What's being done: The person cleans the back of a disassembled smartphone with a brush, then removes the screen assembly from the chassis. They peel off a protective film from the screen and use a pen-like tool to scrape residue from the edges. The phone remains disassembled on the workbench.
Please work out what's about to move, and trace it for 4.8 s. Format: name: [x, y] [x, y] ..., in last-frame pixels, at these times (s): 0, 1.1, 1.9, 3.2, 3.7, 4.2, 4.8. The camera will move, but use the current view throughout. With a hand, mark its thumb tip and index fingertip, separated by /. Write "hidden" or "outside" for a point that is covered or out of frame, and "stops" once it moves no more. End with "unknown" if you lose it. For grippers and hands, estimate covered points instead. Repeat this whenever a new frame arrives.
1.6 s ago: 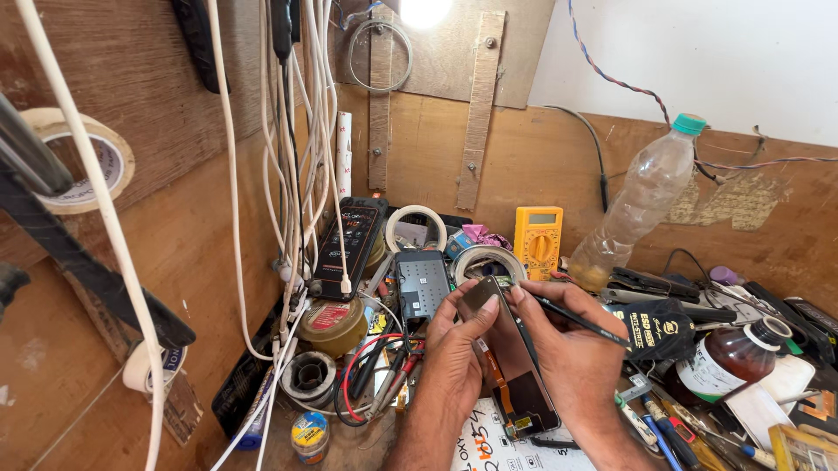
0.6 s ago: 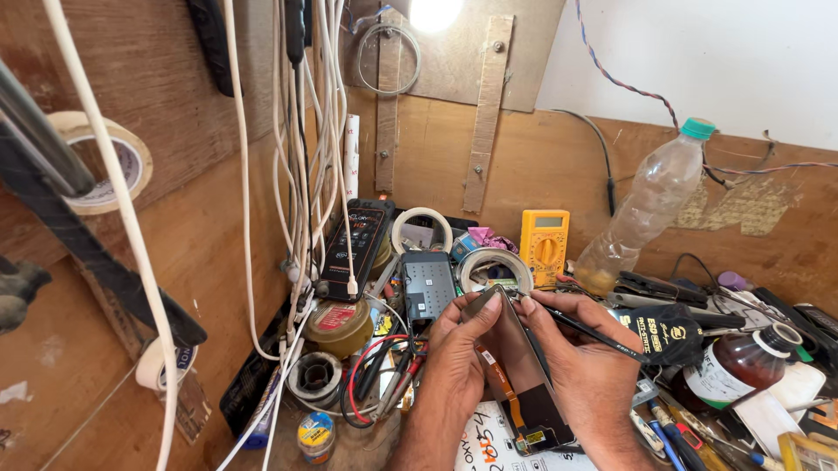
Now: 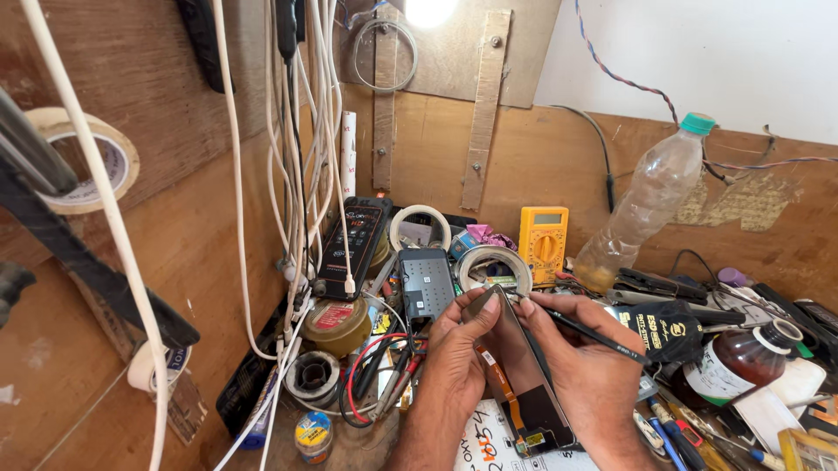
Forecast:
black pen-like tweezers: [589, 332] [600, 350] [604, 360] [600, 316] [592, 353] hidden hidden
left hand: [492, 301]/[483, 291] [494, 301]/[483, 290] [492, 302]/[481, 292] [494, 299]/[481, 289] [501, 301]/[485, 292] [502, 302]/[486, 292] [511, 303]/[495, 295]
right hand: [527, 311]/[529, 296] [536, 328]/[539, 310] [540, 335]/[543, 320] [575, 311]/[575, 310] [601, 384]/[637, 400] [542, 323]/[551, 324] [541, 324]/[556, 326]

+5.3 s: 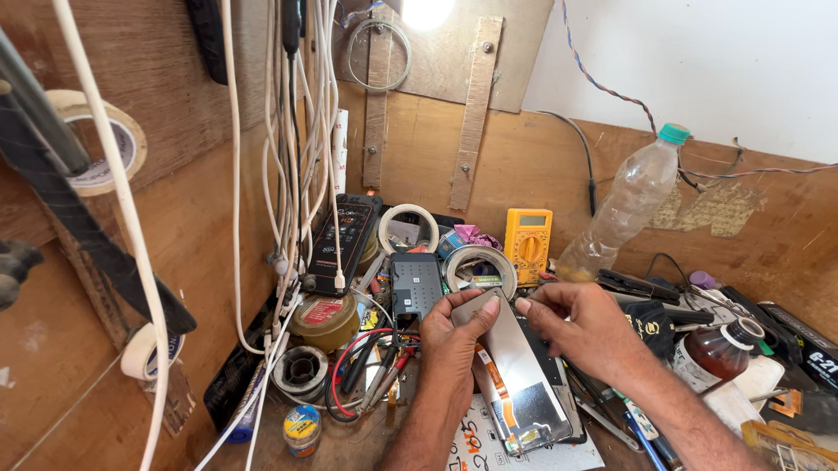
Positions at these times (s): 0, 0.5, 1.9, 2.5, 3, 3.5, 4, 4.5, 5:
right hand: [520, 303]/[531, 327] [517, 312]/[525, 328] [529, 294]/[527, 314] [520, 322]/[524, 322] [523, 303]/[527, 305] [521, 305]/[530, 303] [518, 310]/[532, 314] [536, 291]/[546, 301] [526, 303]/[526, 309]

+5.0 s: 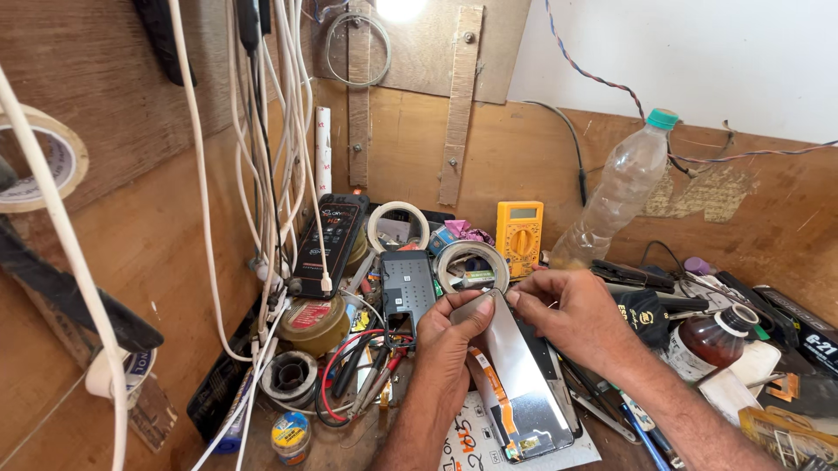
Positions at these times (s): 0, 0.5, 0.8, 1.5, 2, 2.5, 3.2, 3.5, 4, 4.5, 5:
black pen-like tweezers: [566, 360] [567, 359] [613, 335] [581, 327] [575, 333] [571, 332] [563, 333] [559, 332] [564, 336] [562, 332] [576, 338]
right hand: [518, 296]/[518, 302] [579, 381]/[590, 373] [579, 335]/[585, 331] [536, 313]/[535, 296] [528, 318]/[527, 299] [525, 317]/[525, 297] [521, 319]/[522, 297] [515, 320]/[517, 297] [522, 323]/[521, 300] [518, 318]/[518, 297] [531, 323]/[529, 303]

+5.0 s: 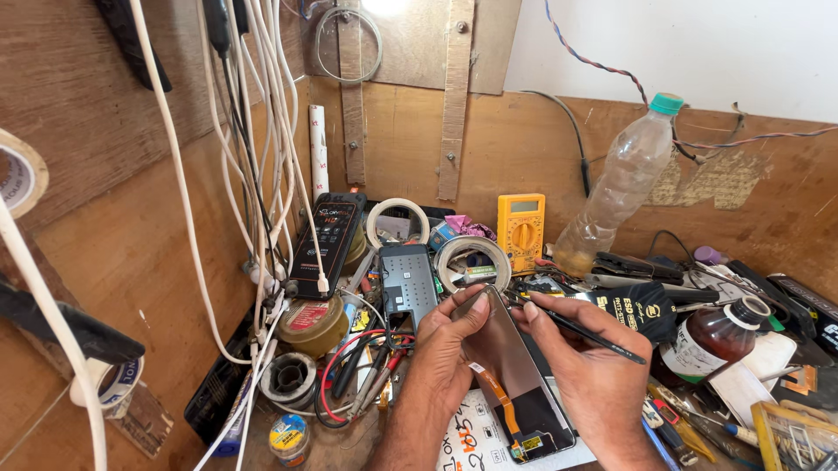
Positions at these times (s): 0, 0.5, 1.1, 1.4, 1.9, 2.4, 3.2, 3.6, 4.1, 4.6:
black pen-like tweezers: [581, 331] [583, 342] [576, 334] [578, 340] [587, 339] [581, 340] [579, 343] [582, 342] [579, 343] [589, 356]
right hand: [535, 317]/[533, 296] [537, 325]/[535, 305] [530, 320]/[528, 301] [530, 323]/[529, 307] [539, 317]/[537, 306] [534, 320]/[533, 306] [532, 325]/[531, 306] [536, 322]/[536, 303] [534, 325]/[534, 306] [543, 337]/[541, 319]

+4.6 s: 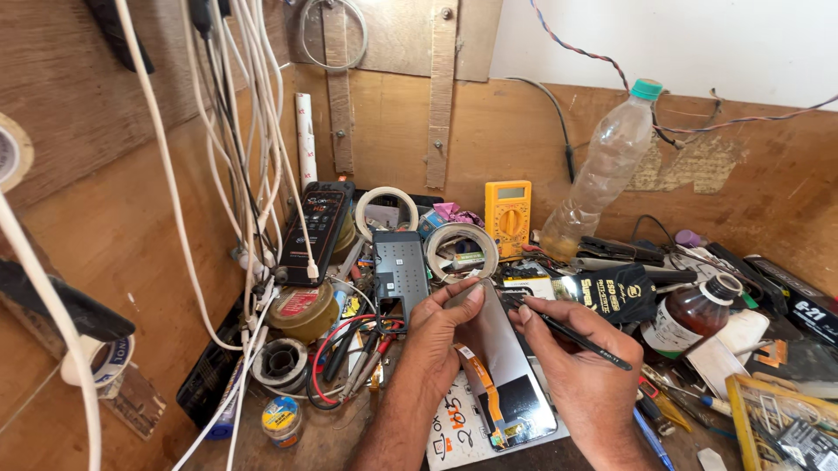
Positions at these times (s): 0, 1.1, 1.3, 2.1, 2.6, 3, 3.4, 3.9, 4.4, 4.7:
phone screen assembly with orange flex cable: [500, 364] [495, 362] [496, 361] [496, 362] [495, 361] [493, 361] [487, 359] stops
black pen-like tweezers: [574, 336] [594, 367] [593, 365] [616, 401] [628, 442] [627, 459] [636, 463] [626, 458] [655, 403] [593, 352]
left hand: [480, 295]/[478, 282] [473, 294]/[472, 282] [474, 292]/[472, 280] [476, 293]/[473, 281] [474, 293]/[471, 280] [472, 292]/[469, 280] [463, 291]/[463, 279] [456, 291]/[458, 278] stops
right hand: [529, 320]/[527, 302] [539, 345]/[539, 327] [539, 342]/[537, 324] [555, 376]/[553, 356] [578, 414]/[581, 395] [586, 436]/[587, 420] [606, 452]/[598, 439] [580, 440]/[580, 417] [608, 385]/[608, 375] [563, 356]/[591, 361]

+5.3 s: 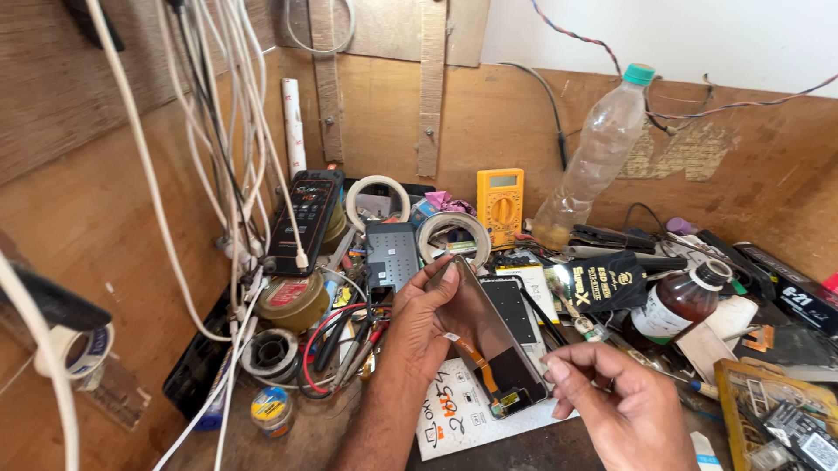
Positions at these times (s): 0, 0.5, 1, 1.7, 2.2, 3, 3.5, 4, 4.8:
phone screen assembly with orange flex cable: [487, 335] [488, 335] [490, 334] [494, 334] [497, 334] [500, 337] [502, 339] stops
left hand: [453, 271]/[453, 258] [453, 274]/[450, 262] [457, 271]/[454, 261] [461, 269]/[457, 259] [462, 271]/[460, 260] [470, 270]/[466, 261] [472, 272]/[468, 261] [478, 272]/[473, 264] [484, 276]/[478, 266]
right hand: [556, 366]/[551, 364] [550, 363]/[546, 367] [539, 352]/[546, 359] [543, 305]/[534, 330] [522, 311]/[516, 323] [498, 277]/[498, 281] [503, 269]/[502, 282] [501, 278]/[507, 276] [507, 251]/[509, 269]

